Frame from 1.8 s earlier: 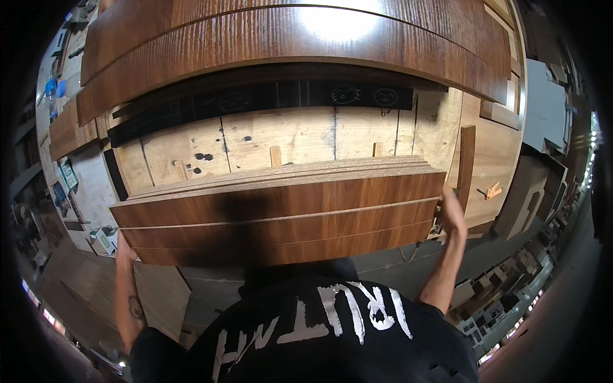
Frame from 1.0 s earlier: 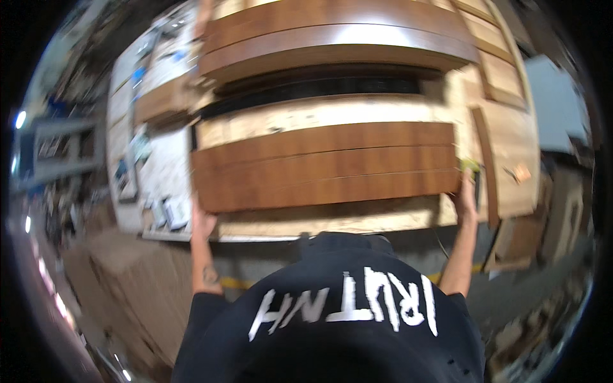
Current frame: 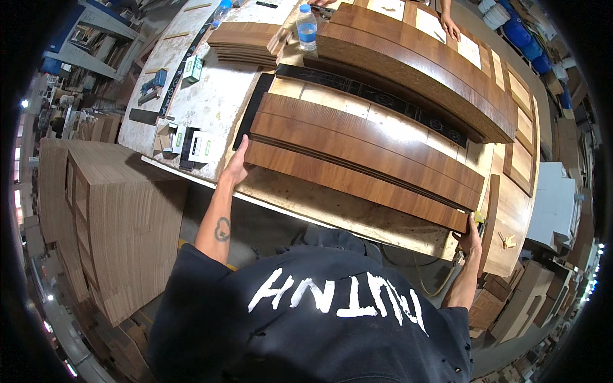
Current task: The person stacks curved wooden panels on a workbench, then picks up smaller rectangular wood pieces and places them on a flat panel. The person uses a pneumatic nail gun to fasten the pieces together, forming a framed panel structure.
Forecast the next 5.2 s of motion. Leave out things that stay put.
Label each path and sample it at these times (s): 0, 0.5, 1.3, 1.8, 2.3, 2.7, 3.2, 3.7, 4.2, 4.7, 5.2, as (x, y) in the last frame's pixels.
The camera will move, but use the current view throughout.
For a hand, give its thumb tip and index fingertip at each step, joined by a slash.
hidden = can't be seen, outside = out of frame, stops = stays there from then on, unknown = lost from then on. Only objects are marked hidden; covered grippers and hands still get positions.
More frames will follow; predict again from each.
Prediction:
bundle of long brown wood panels: (362, 182) (354, 191) (423, 84) (427, 42) (427, 43) (428, 46) (434, 39) (441, 38) stops
bundle of long brown wood panels: (369, 153) (369, 153) (369, 153) (369, 153) (369, 153) (369, 153) (369, 153) (369, 153) (369, 153) (381, 165) (379, 166)
left hand: (243, 135)/(258, 138) (240, 136)/(257, 139) outside outside outside outside outside outside (230, 97)/(233, 115) (252, 109)/(260, 117) (248, 113)/(261, 119)
right hand: (474, 214)/(465, 213) (470, 217)/(458, 210) (551, 149)/(538, 147) (536, 90)/(525, 94) (534, 92)/(524, 96) (535, 94)/(525, 99) (536, 99)/(525, 104) (545, 106)/(532, 110) (494, 214)/(484, 214) (476, 198)/(466, 199) (474, 198)/(465, 196)

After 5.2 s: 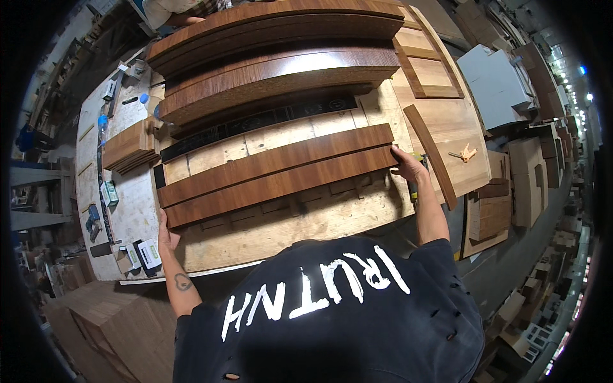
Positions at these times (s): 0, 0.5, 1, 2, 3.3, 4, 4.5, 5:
bundle of long brown wood panels: (281, 185) (286, 196) (282, 208) (279, 95) (270, 45) (275, 33) stops
bundle of long brown wood panels: (276, 161) (276, 161) (276, 161) (276, 161) (276, 161) (278, 176) (281, 167) (279, 165)
left hand: (160, 210)/(175, 205) (167, 217)/(178, 210) (171, 221)/(182, 218) (118, 130)/(140, 124) (138, 67)/(162, 64) (150, 198)/(164, 202) (152, 197)/(174, 192) (165, 225)/(173, 203)
right hand: (394, 146)/(390, 148) (396, 159)/(390, 161) (400, 165)/(394, 169) (427, 57)/(415, 64) unknown

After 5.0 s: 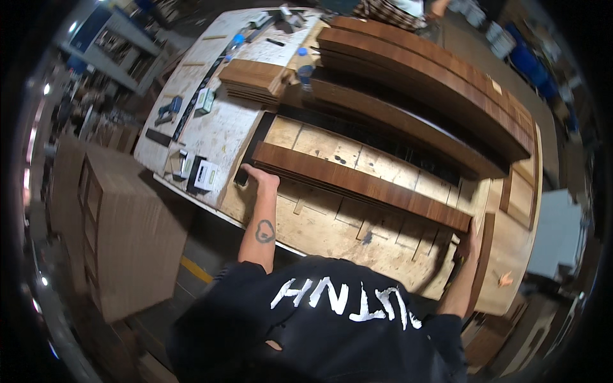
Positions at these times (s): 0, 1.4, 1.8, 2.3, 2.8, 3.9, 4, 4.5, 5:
bundle of long brown wood panels: (364, 187) (358, 168) (346, 168) (368, 186) (378, 189) (380, 191) (379, 191) (394, 176) (440, 109)
left hand: (240, 164)/(258, 152) (292, 165)/(304, 166) (286, 165)/(299, 166) (247, 131)/(258, 141) (252, 124)/(273, 142) (250, 132)/(270, 143) (250, 133)/(268, 141) (256, 115)/(273, 123) (291, 32)/(317, 48)
right hand: (476, 219)/(464, 220) (315, 155)/(325, 158) (310, 154)/(319, 152) (483, 202)/(482, 207) (476, 214)/(463, 216) (472, 222)/(458, 220) (472, 222)/(457, 218) (492, 212)/(479, 208) (537, 162)/(523, 160)

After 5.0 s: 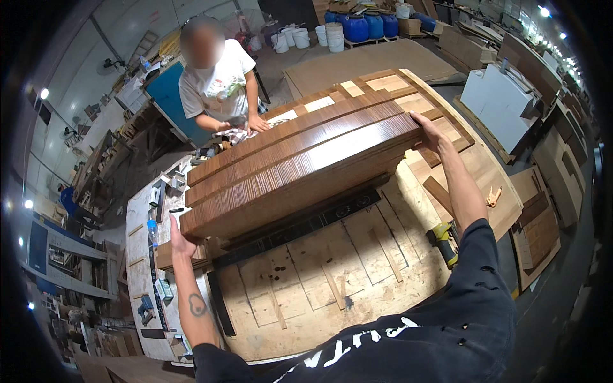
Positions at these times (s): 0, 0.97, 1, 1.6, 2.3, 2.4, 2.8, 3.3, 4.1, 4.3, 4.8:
bundle of long brown wood panels: (302, 174) (293, 151) stops
left hand: (169, 214)/(195, 209) (250, 279)/(259, 278) (260, 288)/(268, 286) (250, 346)/(252, 345) (192, 363)/(197, 369) (190, 365)/(197, 369) (196, 375)/(201, 375) (193, 374)/(197, 375) (194, 370)/(206, 370) (197, 369)/(206, 370) (220, 339)/(241, 329)
right hand: (411, 109)/(403, 120) (392, 233)/(404, 224) (394, 247)/(405, 236) (369, 270)/(377, 253) (233, 315)/(228, 300) (226, 315)/(220, 299) (223, 316)/(219, 299) unknown

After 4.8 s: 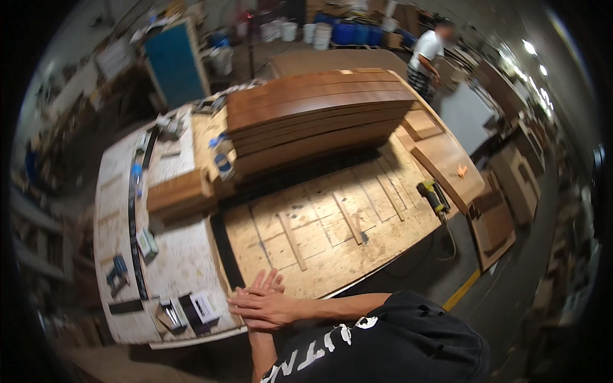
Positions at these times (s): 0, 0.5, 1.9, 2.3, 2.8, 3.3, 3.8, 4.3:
left hand: (237, 285)/(259, 272) (250, 256)/(258, 252) (299, 237)/(296, 240) (292, 250)/(295, 253) (278, 273)/(282, 274) (299, 293)/(297, 292) (310, 287)/(313, 288) (320, 292)/(318, 291)
right hand: (251, 325)/(230, 309) (398, 235)/(409, 223) (411, 252)/(423, 244) (413, 244)/(426, 237) (428, 200)/(434, 193) (437, 192)/(443, 183) (429, 175)/(435, 169) (366, 102)/(363, 87)

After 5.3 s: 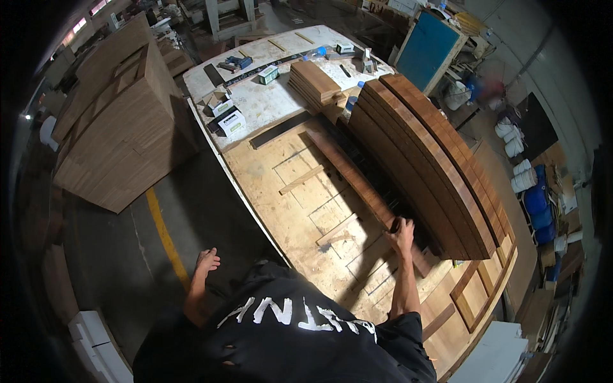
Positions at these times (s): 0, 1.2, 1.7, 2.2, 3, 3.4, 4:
single long brown wood panel: (369, 196) (364, 183) (363, 183) (356, 178) stops
left hand: (214, 247)/(215, 252) (220, 254)/(219, 260) (211, 254)/(212, 261) (202, 200)/(203, 205) (312, 92)/(322, 82) (310, 93)/(322, 87) (311, 98)/(324, 91)
right hand: (387, 232)/(399, 218) (377, 215)/(384, 206) (369, 216)/(384, 209) (347, 227)/(363, 228) (314, 291)/(322, 303) (284, 321)/(284, 331) (281, 316)/(283, 326)

